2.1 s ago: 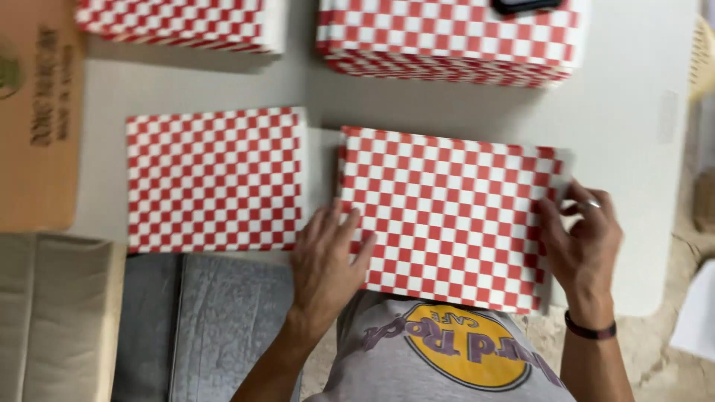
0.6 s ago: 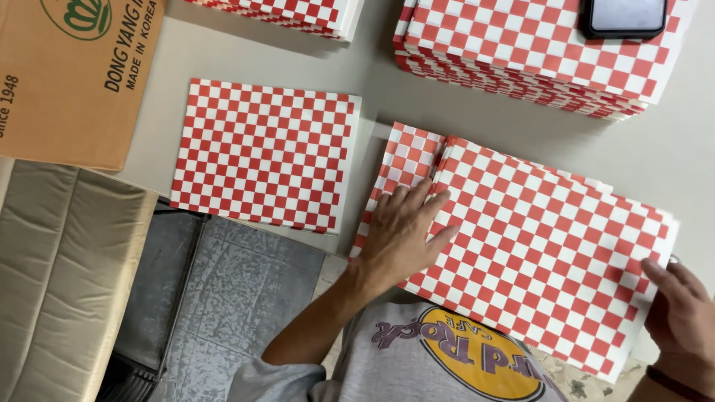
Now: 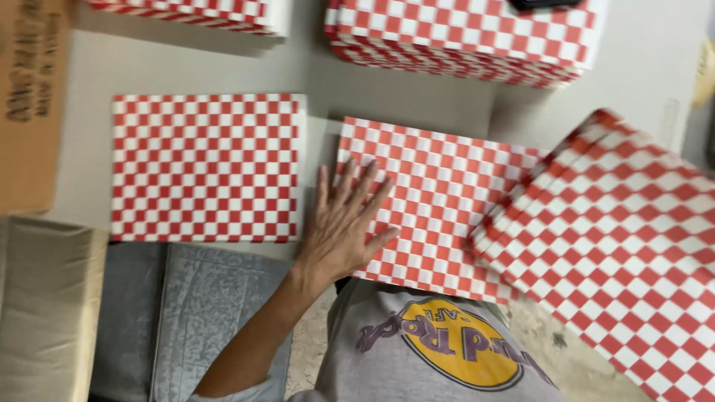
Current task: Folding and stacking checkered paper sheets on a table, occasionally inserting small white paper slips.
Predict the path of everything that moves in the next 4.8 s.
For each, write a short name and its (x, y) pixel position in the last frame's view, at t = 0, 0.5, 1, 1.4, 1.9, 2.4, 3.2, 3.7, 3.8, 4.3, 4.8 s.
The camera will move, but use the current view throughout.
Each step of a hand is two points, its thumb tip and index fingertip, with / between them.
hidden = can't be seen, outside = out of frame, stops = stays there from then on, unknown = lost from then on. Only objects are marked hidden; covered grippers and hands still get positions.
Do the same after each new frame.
bundle of red-and-white checkered paper sheets: hidden hidden hidden (491, 221) (501, 206) (461, 220) (437, 248) (447, 256) (442, 253) (449, 263) (455, 265)
left hand: (399, 230)/(392, 178) (407, 236)/(402, 182) (410, 241)/(394, 175) (381, 203)/(395, 176) (353, 235)/(359, 204) (353, 230)/(345, 197) (375, 213)/(359, 218) (385, 230)/(372, 242) (383, 213)/(370, 222) (395, 221)/(386, 215) (392, 231)/(412, 186)

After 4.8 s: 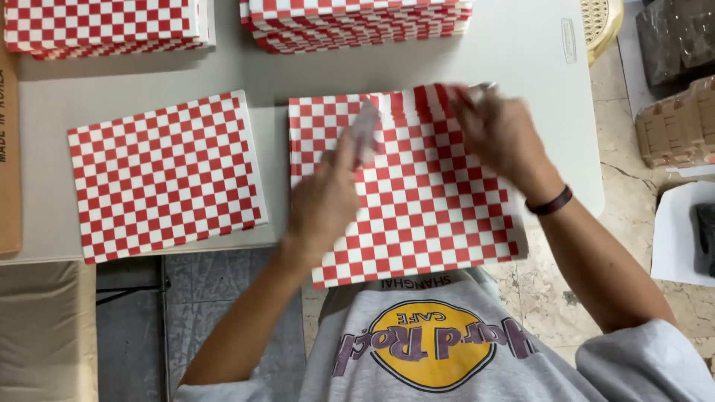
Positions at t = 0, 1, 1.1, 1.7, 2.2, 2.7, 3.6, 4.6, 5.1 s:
bundle of red-and-white checkered paper sheets: (411, 195) (407, 198) (403, 191) (405, 212) (410, 212) (419, 223) (411, 200) (419, 206) (422, 212)
left hand: (341, 173)/(347, 126) (334, 165)/(333, 155) (331, 169)/(328, 159) (353, 192)/(345, 157) (345, 208)/(352, 176) (372, 218)/(387, 175) (331, 200)/(337, 190) (347, 199)/(351, 177) (347, 205)/(351, 200)
right hand: (459, 109)/(472, 123) (455, 131)/(469, 137) (475, 132)/(471, 125) (465, 187)/(432, 163) (482, 175)/(466, 143) (461, 195)/(444, 152) (495, 162)/(512, 167) (488, 184)/(475, 143) (485, 181)/(483, 159)

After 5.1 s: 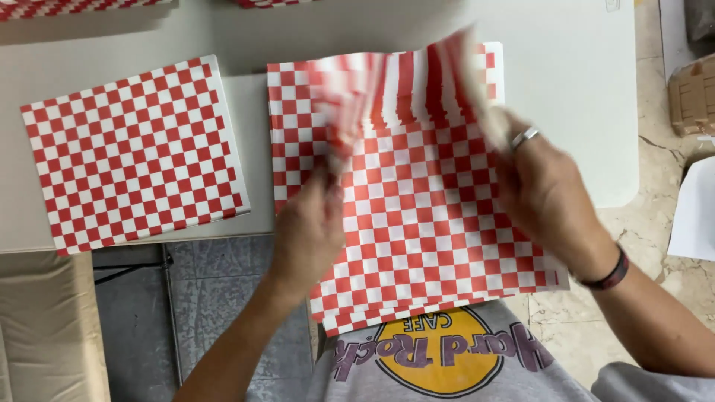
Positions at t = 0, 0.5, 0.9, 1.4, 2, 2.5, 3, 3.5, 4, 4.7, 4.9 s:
bundle of red-and-white checkered paper sheets: (422, 201) (425, 214) (428, 213) (429, 206) (423, 175) (420, 51) (397, 72) (388, 114) (386, 137) (409, 148) (409, 148)
left hand: (335, 193)/(339, 187) (339, 197)/(363, 149) (329, 190)/(364, 147) (341, 185)/(366, 146) (319, 185)/(324, 165) (253, 126)/(237, 92) (287, 140)/(254, 94) (283, 117)/(270, 109) (300, 139)/(257, 114) (122, 137)/(67, 117) (39, 155)/outside
right hand: (498, 164)/(498, 137) (495, 171)/(487, 126) (505, 158)/(498, 109) (511, 140)/(517, 88) (557, 145)/(553, 127) (595, 91)/(683, 32) (557, 72)/(566, 20) (507, 94)/(507, 92) (480, 115)/(508, 124) (520, 68)/(519, 80) (282, 78)/(265, 38)

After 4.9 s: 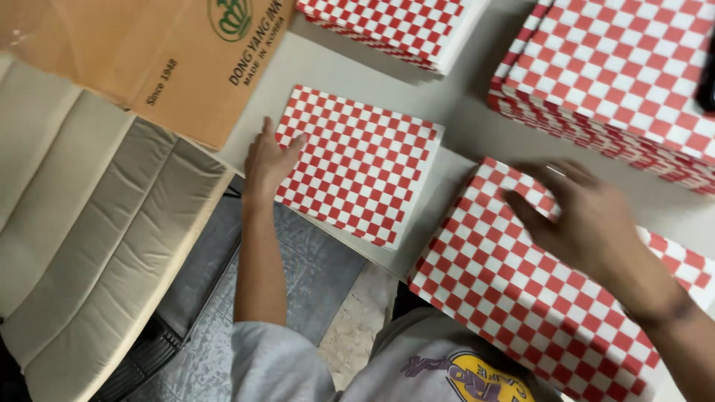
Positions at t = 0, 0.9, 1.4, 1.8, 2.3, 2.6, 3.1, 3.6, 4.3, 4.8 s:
bundle of darker red-and-white checkered paper sheets: (355, 165) (342, 186) (304, 131) (330, 119) (567, 252) (582, 293) (548, 294) (579, 307) (567, 297) (565, 297)
left hand: (304, 136)/(265, 117) (278, 201)/(272, 200) (252, 182)/(240, 161) (260, 169)/(249, 164) (438, 214)/(445, 171) (476, 243)/(475, 197) (630, 267)/(690, 254) (664, 257)/(619, 277) (671, 260)/(639, 255) (663, 260)/(620, 263)
right hand: (511, 202)/(516, 167) (404, 147)/(409, 135) (393, 106)/(395, 106) (399, 91)/(396, 83) outside (687, 315)/(685, 311) (672, 322)/(668, 308) outside outside outside

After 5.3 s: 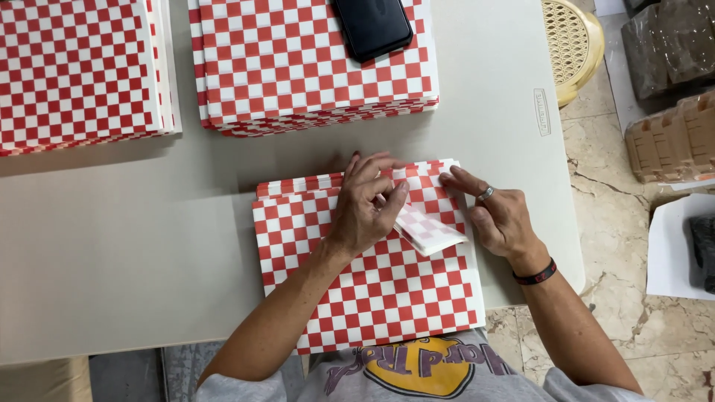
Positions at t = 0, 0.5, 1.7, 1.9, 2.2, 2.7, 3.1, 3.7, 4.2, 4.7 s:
left hand: (408, 187)/(391, 209) (401, 180)/(390, 204) (412, 198)/(412, 187) (420, 204)/(413, 192) (418, 204)/(412, 201) (412, 204)/(420, 197) (411, 206)/(422, 198) (399, 200)/(399, 221) (423, 210)/(416, 194) (424, 216)/(420, 212)
right hand: (477, 211)/(454, 167) (485, 208)/(460, 164) (444, 193)/(452, 202) (440, 194)/(449, 204) (458, 192)/(456, 203) (456, 191)/(455, 202) (459, 187)/(455, 200) (450, 188)/(457, 205) (446, 195)/(456, 208) (461, 200)/(457, 212)

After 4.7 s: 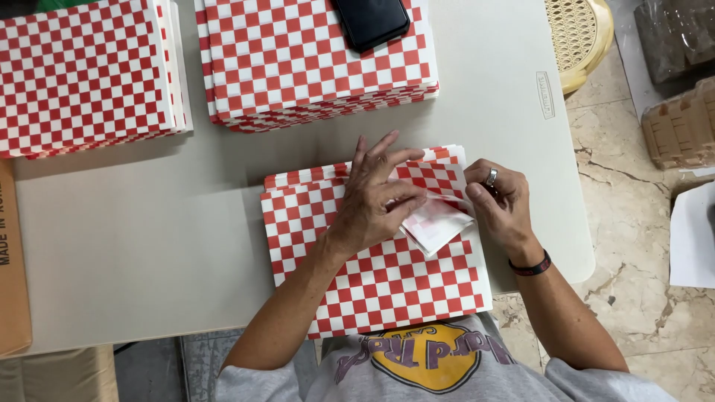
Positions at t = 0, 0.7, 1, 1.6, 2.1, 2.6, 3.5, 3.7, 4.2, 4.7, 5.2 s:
bundle of darker red-and-white checkered paper sheets: (374, 251) (374, 252) (374, 252) (370, 253) (370, 253) (368, 253) (373, 269) (373, 254) (383, 244) (371, 212) (398, 236)
left hand: (427, 201)/(422, 197) (427, 201)/(415, 187) (426, 199)/(423, 195) (398, 196)/(413, 186) (410, 178)/(395, 195) (402, 181)/(407, 181) (260, 270)/(205, 226) (245, 286)/(253, 260) (268, 289)/(262, 275) (276, 268)/(281, 252) (302, 277)/(300, 263)
right hand: (462, 182)/(459, 196) (443, 191)/(461, 203) (454, 185)/(457, 196) (482, 220)/(445, 186) (472, 218)/(442, 174) (458, 229)/(451, 178) (471, 214)/(467, 212) (494, 204)/(493, 195) (479, 238)/(481, 208) (465, 221)/(464, 200) (482, 229)/(472, 234)

